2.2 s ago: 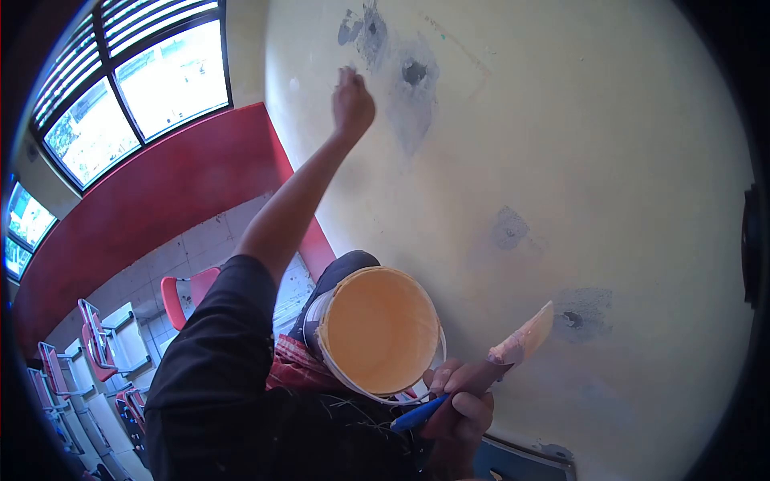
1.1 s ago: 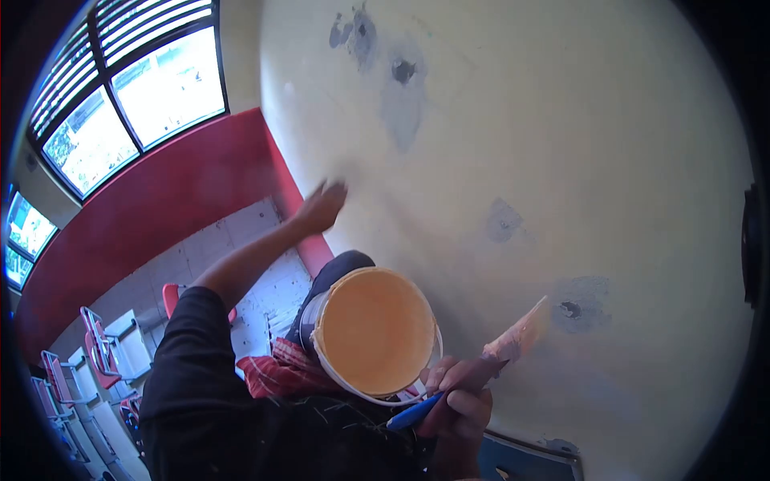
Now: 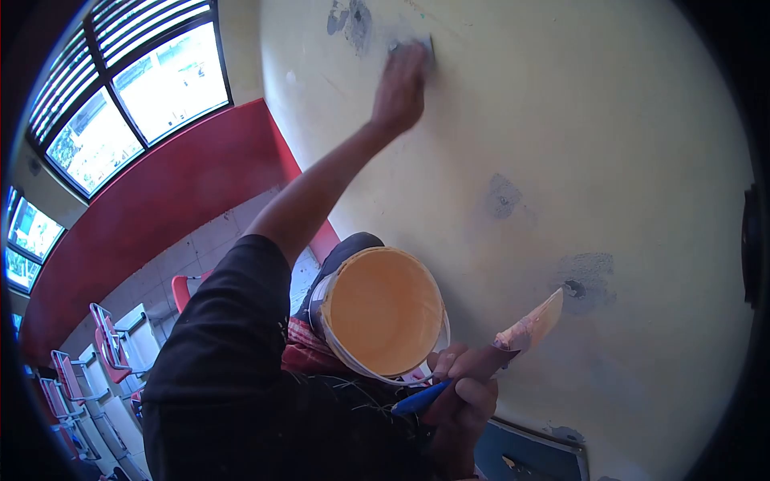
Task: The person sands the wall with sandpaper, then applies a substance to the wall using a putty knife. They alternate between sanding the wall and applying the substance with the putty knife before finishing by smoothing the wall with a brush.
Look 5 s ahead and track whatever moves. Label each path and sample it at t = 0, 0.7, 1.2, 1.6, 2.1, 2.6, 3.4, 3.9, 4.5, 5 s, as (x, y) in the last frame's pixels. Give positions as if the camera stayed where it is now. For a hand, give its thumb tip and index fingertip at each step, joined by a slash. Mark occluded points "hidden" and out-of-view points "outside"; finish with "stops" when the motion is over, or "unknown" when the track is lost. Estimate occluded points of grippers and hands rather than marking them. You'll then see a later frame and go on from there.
paint bucket with orange interior: (379, 313) (383, 315) (382, 317) (372, 303) (362, 292) (359, 292) (353, 280) (347, 279) (355, 286) (358, 281)
blue-handled paintbrush with brown sandpaper sheet: (485, 361) (486, 359) (489, 355) (485, 344) (482, 330) (480, 336) (474, 315) (468, 314) (476, 319) (480, 316)
small folded sandpaper piece: (415, 47) outside (326, 94) outside (317, 100) (324, 71) (338, 26) (326, 6) (307, 108) (309, 87)
left hand: (420, 74)/(417, 49) (394, 8)/outside (328, 111)/(328, 94) outside (321, 114)/(318, 96) (308, 168)/(319, 160) (336, 51)/(341, 36) (331, 19)/(329, 4) (311, 116)/(312, 109) outside
right hand: (462, 387)/(458, 368) (461, 390)/(457, 369) (466, 387)/(460, 366) (461, 375)/(454, 354) (455, 368)/(445, 348) (456, 369)/(450, 355) (447, 346)/(440, 330) (443, 355)/(434, 333) (453, 356)/(442, 337) (458, 352)/(449, 332)

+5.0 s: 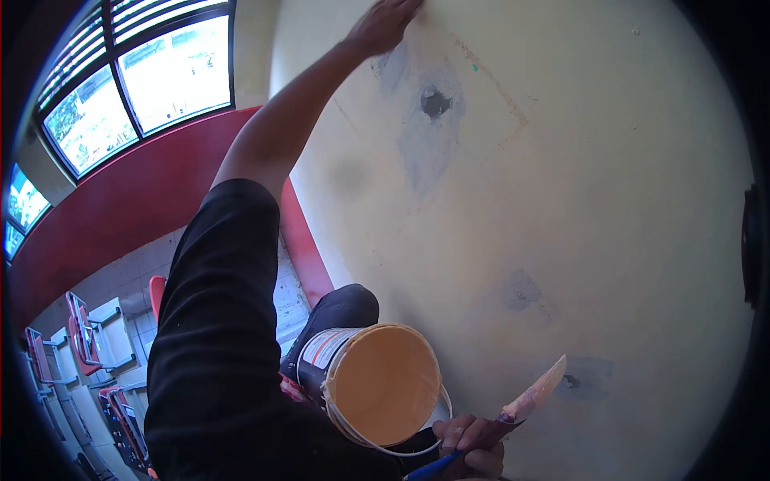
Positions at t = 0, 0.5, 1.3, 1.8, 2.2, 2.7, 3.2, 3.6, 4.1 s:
small folded sandpaper piece: (323, 114) (331, 90) (332, 5) (389, 90) outside (335, 90) (335, 171) (363, 16) hidden
left hand: (407, 8)/outside (332, 102)/(331, 86) (335, 16)/(334, 1) (370, 99)/(379, 82) (401, 9)/outside (337, 104)/(337, 87) (325, 181)/(336, 173) (368, 35)/(367, 16) (315, 216)/(323, 207)

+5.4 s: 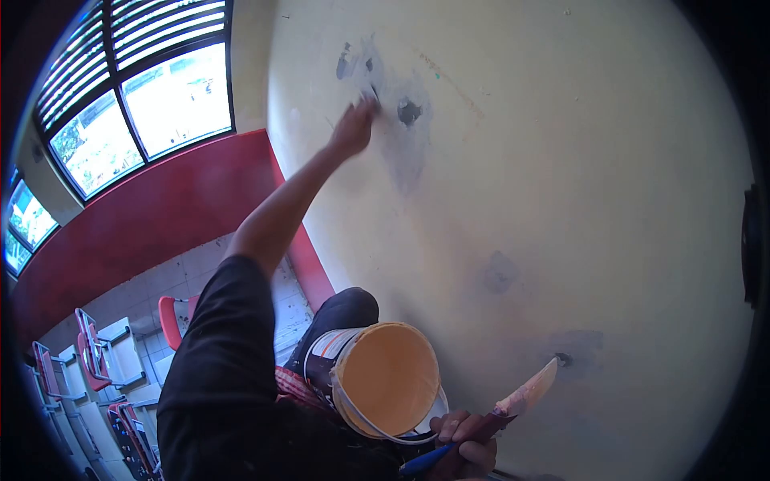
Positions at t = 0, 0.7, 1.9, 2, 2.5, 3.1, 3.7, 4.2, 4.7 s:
paint bucket with orange interior: (378, 380) (362, 358) (361, 351) (362, 352) (371, 356) (374, 355) (377, 362) (374, 359) (366, 366)
blue-handled paintbrush with brown sandpaper sheet: (490, 423) (486, 387) (485, 374) (488, 375) (490, 383) (492, 383) (494, 396) (490, 394) (484, 404)
small folded sandpaper piece: (372, 97) (347, 27) (315, 81) (330, 32) (322, 148) (329, 120) (351, 44) (349, 63) (320, 87)
left hand: (371, 117)/(375, 108) (352, 45)/(352, 28) (320, 89)/(315, 76) (332, 46)/(332, 31) (317, 150)/(316, 141) (326, 133)/(332, 126) (356, 58)/(356, 51) (352, 81)/(352, 67) (328, 94)/(325, 84)
right hand: (462, 450)/(461, 430) (458, 423)/(449, 406) (460, 411)/(452, 400) (460, 414)/(452, 402) (462, 420)/(456, 406) (469, 419)/(462, 402) (469, 428)/(459, 412) (468, 424)/(461, 410) (467, 432)/(460, 418)

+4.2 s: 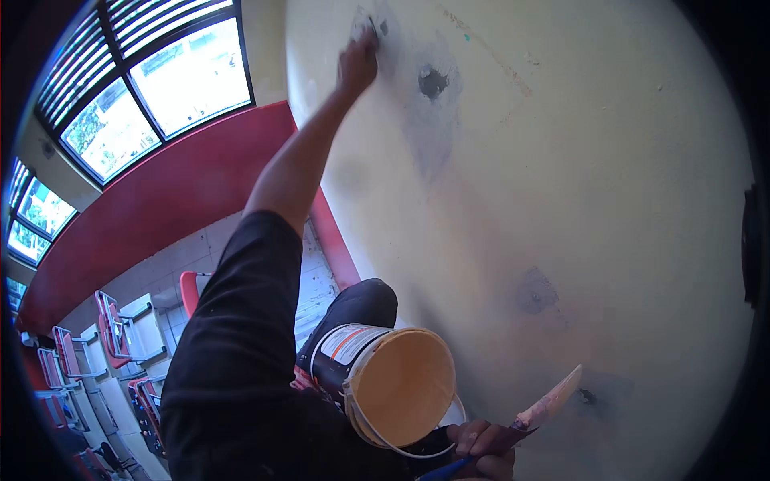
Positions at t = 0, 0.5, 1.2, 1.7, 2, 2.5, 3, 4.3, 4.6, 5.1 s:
paint bucket with orange interior: (389, 382) (379, 393) (365, 403) (363, 405) (366, 404) (375, 410) (381, 412) (391, 415) (397, 467) outside
blue-handled paintbrush with brown sandpaper sheet: (511, 433) (502, 449) (485, 461) (484, 464) (485, 465) (490, 464) (494, 461) (485, 462) (493, 480) outside
small folded sandpaper piece: (369, 28) (335, 55) (326, 84) (363, 146) (422, 110) (374, 25) (354, 205) (252, 342) (302, 252) (371, 391)
left hand: (373, 47)/(373, 32) (344, 62)/(341, 51) (340, 92)/(329, 78) (368, 173)/(367, 146) (441, 125)/(430, 104) (398, 44)/(384, 19) (353, 223)/(361, 205) (247, 337)/(245, 336) (301, 218)/(308, 251) (354, 327)/(353, 360)
right hand: (481, 463)/(477, 446) (478, 477)/(474, 460) (465, 479)/(459, 466) (465, 480)/(457, 467) (466, 480)/(457, 466) outside/(460, 467) outside/(467, 464) outside/(457, 467) outside/(457, 476) outside/(482, 477)

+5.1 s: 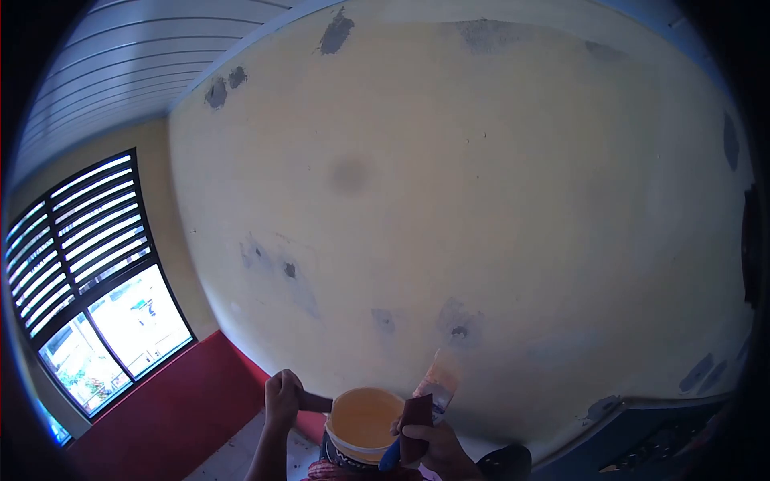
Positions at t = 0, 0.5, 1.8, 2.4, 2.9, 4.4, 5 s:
paint bucket with orange interior: (366, 428) (376, 438) (375, 433) (378, 432) (375, 431) (388, 426) (391, 436)
blue-handled paintbrush with brown sandpaper sheet: (420, 410) (432, 414) (424, 412) (430, 412) (426, 413) (437, 413) (447, 417)
small folded sandpaper piece: (315, 403) (264, 348) (259, 46) (329, 41) (284, 43) outside (260, 91)
left hand: (287, 370)/(297, 388) (241, 338)/(258, 344) (273, 40)/(268, 44) (342, 48)/(331, 37) (292, 42)/(290, 45) (317, 4)/outside (267, 107)/(265, 89)
right hand: (406, 431)/(403, 415) (417, 433)/(414, 416) (413, 432)/(405, 413) (416, 433)/(409, 417) (418, 435)/(412, 410) (427, 435)/(418, 419) (434, 441)/(426, 423)

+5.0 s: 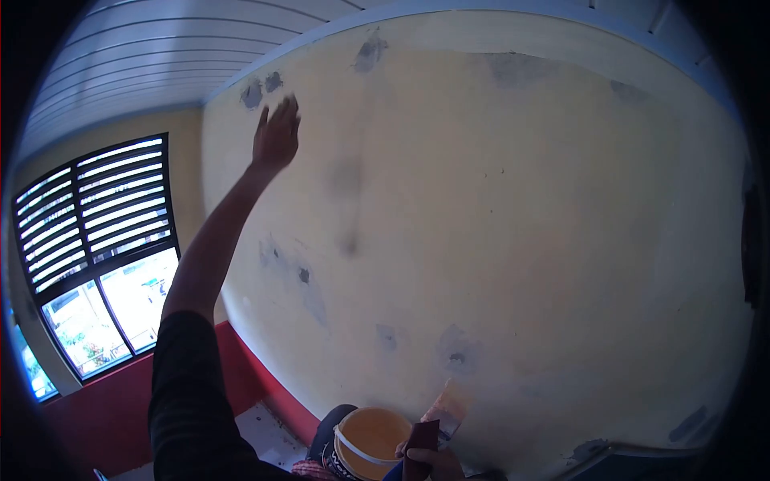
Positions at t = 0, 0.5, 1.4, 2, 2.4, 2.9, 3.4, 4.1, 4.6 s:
small folded sandpaper piece: (291, 101) (372, 46) (316, 82) (384, 36) (294, 44) (364, 72) (339, 26) (372, 145) (395, 234)
left hand: (296, 117)/(296, 100) (371, 65)/(375, 46) (312, 93)/(321, 81) (386, 45)/(387, 30) (302, 50)/(298, 41) (360, 96)/(367, 75) (345, 31)/(345, 27) (277, 100)/(275, 97) (382, 260)/(397, 238)

